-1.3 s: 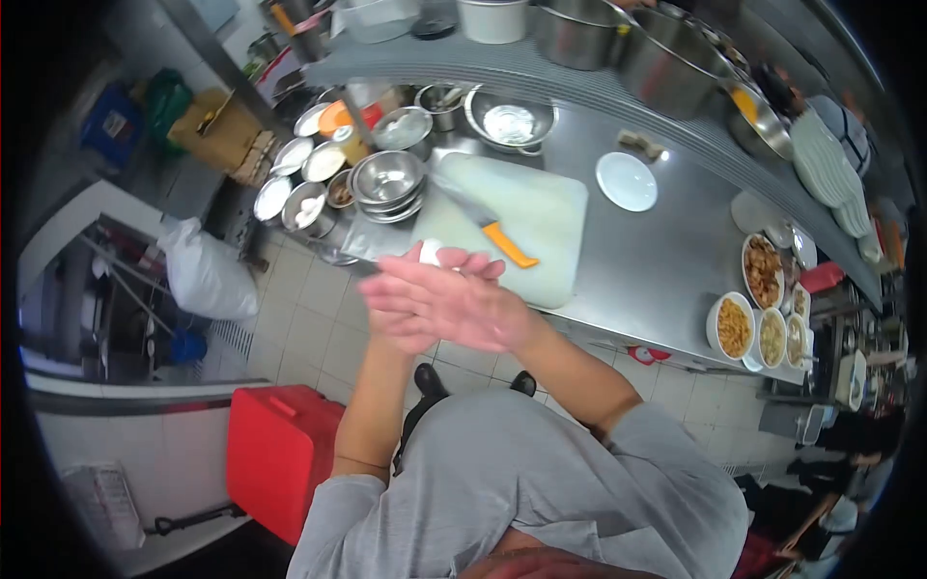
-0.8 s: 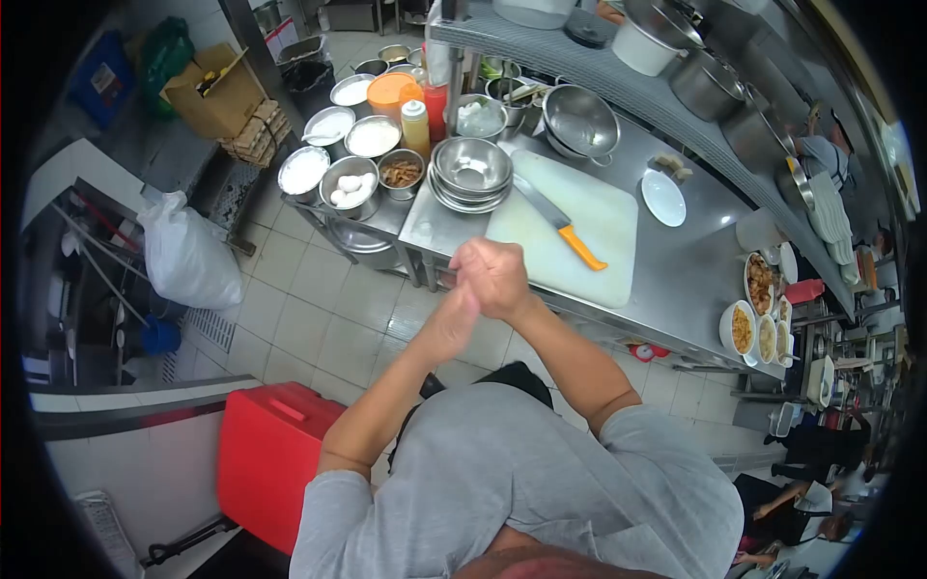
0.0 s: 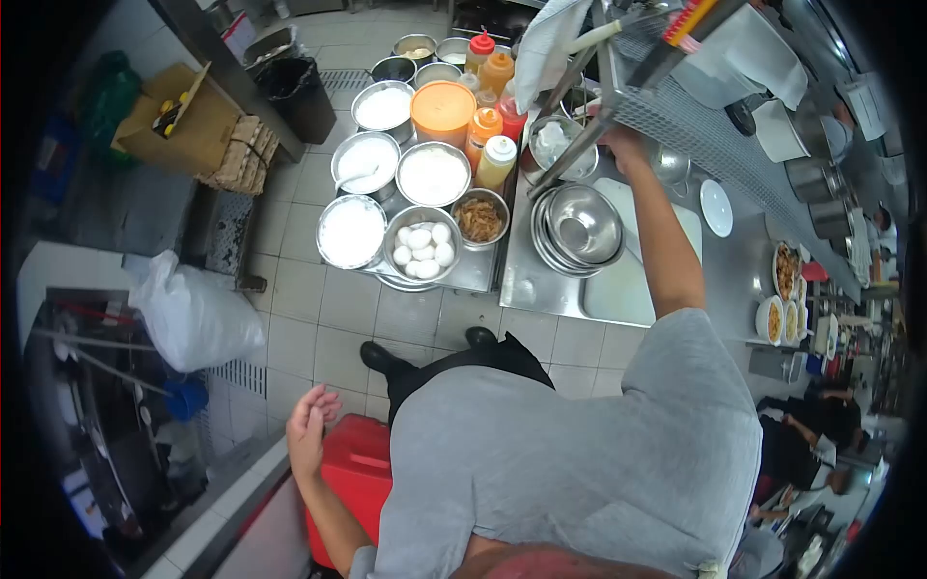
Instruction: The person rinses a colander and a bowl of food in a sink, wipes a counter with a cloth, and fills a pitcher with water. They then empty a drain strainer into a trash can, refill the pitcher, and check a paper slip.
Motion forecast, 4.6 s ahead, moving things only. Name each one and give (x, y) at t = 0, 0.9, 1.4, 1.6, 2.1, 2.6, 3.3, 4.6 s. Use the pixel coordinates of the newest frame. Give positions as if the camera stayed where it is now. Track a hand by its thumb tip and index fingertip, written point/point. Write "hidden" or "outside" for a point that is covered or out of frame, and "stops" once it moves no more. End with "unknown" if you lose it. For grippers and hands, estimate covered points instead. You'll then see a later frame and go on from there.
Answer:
left hand: (318, 406)/(321, 387) (201, 158)/(202, 146) (209, 41)/(216, 33) outside outside outside outside outside
right hand: (598, 130)/(595, 121) (267, 111)/(275, 104) (306, 136)/(320, 144) (339, 108)/(348, 117) outside outside outside (214, 38)/(214, 40)

